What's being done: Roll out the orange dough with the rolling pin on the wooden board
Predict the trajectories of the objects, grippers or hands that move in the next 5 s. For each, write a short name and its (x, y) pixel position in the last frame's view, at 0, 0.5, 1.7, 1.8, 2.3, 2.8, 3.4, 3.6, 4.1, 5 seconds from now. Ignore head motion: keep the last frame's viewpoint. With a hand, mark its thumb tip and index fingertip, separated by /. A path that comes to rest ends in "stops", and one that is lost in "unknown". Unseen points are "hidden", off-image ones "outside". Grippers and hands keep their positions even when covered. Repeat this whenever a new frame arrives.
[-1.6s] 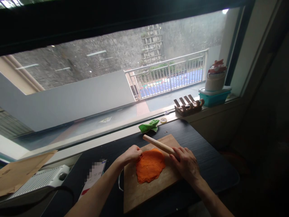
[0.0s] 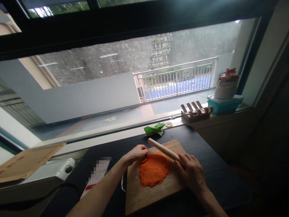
left hand: (148, 154)/(149, 157) (153, 153)/(151, 157) (144, 158)/(145, 163) (142, 155)/(144, 160) (142, 170)/(144, 171) (142, 167)/(144, 171) (142, 170)/(143, 175) (142, 169)/(144, 175) (150, 157)/(147, 163) (149, 156)/(153, 156)

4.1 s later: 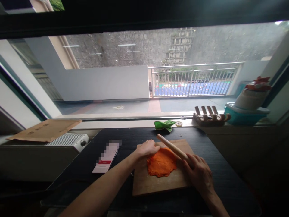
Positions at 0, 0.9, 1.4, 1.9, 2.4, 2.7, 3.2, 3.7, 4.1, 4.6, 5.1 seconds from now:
wooden rolling pin: (177, 150) (177, 150) (176, 150) (176, 150) (176, 150) (176, 150) (176, 150) (167, 164) (162, 163) (168, 162) (164, 165)
left hand: (158, 149)/(154, 153) (157, 147)/(161, 148) (152, 156)/(157, 147) (156, 161)/(160, 151) (157, 153)/(161, 150) (155, 149)/(158, 144) (146, 144)/(148, 141) (136, 150)/(139, 147) (144, 153)/(147, 149) (160, 151)/(160, 143) (122, 148)/(135, 142)
right hand: (184, 160)/(186, 154) (184, 160)/(185, 154) (184, 160)/(185, 154) (184, 160)/(186, 155) (184, 161)/(185, 155) (184, 160)/(185, 155) (184, 161)/(185, 155) (182, 176)/(181, 170) (179, 175)/(178, 169) (182, 173)/(177, 163) (182, 179)/(177, 168)

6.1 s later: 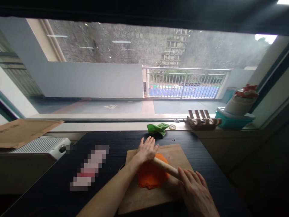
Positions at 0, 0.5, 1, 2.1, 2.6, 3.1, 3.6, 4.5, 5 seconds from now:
wooden rolling pin: (167, 168) (160, 179) (165, 171) (157, 151) (157, 150) (160, 157) (160, 163) (159, 158) (161, 169)
left hand: (157, 145)/(156, 140) (147, 161)/(147, 150) (153, 148)/(152, 142) (150, 140)/(149, 138) (150, 143)/(149, 140) (153, 155)/(153, 147) (153, 164)/(153, 152) (151, 156)/(151, 148) (149, 176)/(153, 162)
right hand: (182, 181)/(177, 170) (178, 191)/(172, 180) (183, 184)/(177, 174) (160, 138)/(160, 138) (159, 140)/(159, 142) (162, 153)/(163, 147) (164, 163)/(163, 153) (160, 157)/(162, 149) (162, 177)/(163, 162)

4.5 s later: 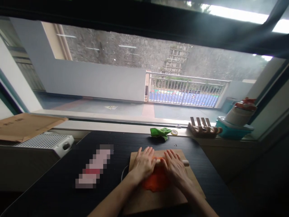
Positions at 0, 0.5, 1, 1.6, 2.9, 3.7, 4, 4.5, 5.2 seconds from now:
wooden rolling pin: (163, 162) (165, 173) (165, 174) (164, 174) (159, 169) (158, 179) (158, 165) (157, 167) (160, 168)
left hand: (155, 159)/(154, 151) (154, 179)/(157, 165) (153, 174)/(156, 162) (151, 174)/(154, 161) (151, 168)/(153, 160) (147, 186)/(151, 169) (152, 164)/(152, 154) (150, 163)/(150, 154) (154, 159)/(152, 151)
right hand: (164, 161)/(165, 154) (166, 181)/(167, 166) (163, 178)/(166, 163) (162, 181)/(164, 165) (166, 176)/(168, 163) (166, 189)/(168, 174) (166, 162)/(168, 157) (163, 160)/(165, 155) (166, 164)/(167, 160)

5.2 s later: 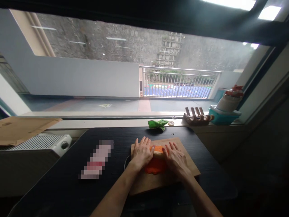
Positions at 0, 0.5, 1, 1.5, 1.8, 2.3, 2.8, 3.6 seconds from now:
wooden rolling pin: (158, 155) (161, 156) (159, 158) (160, 157) (160, 148) (160, 147) (160, 147) (159, 145)
left hand: (153, 148)/(151, 142) (157, 143)/(155, 137) (155, 149)/(154, 142) (157, 148)/(156, 141) (160, 136)/(157, 133) (160, 134)/(157, 132) stops
right hand: (164, 151)/(165, 148) (168, 150)/(168, 146) (165, 155)/(166, 147) (165, 154)/(166, 146) (169, 137)/(170, 134) (167, 135)/(168, 134) stops

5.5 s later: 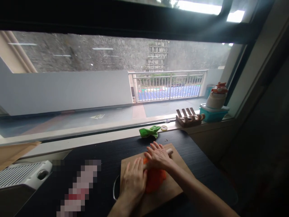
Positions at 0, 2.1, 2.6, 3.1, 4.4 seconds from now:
wooden rolling pin: (151, 164) (151, 181) (142, 171) (140, 172) (148, 165)
right hand: (148, 154)/(148, 150) (154, 179)/(148, 166) (134, 162)/(134, 153) (133, 161)/(134, 153) (153, 154)/(153, 155)

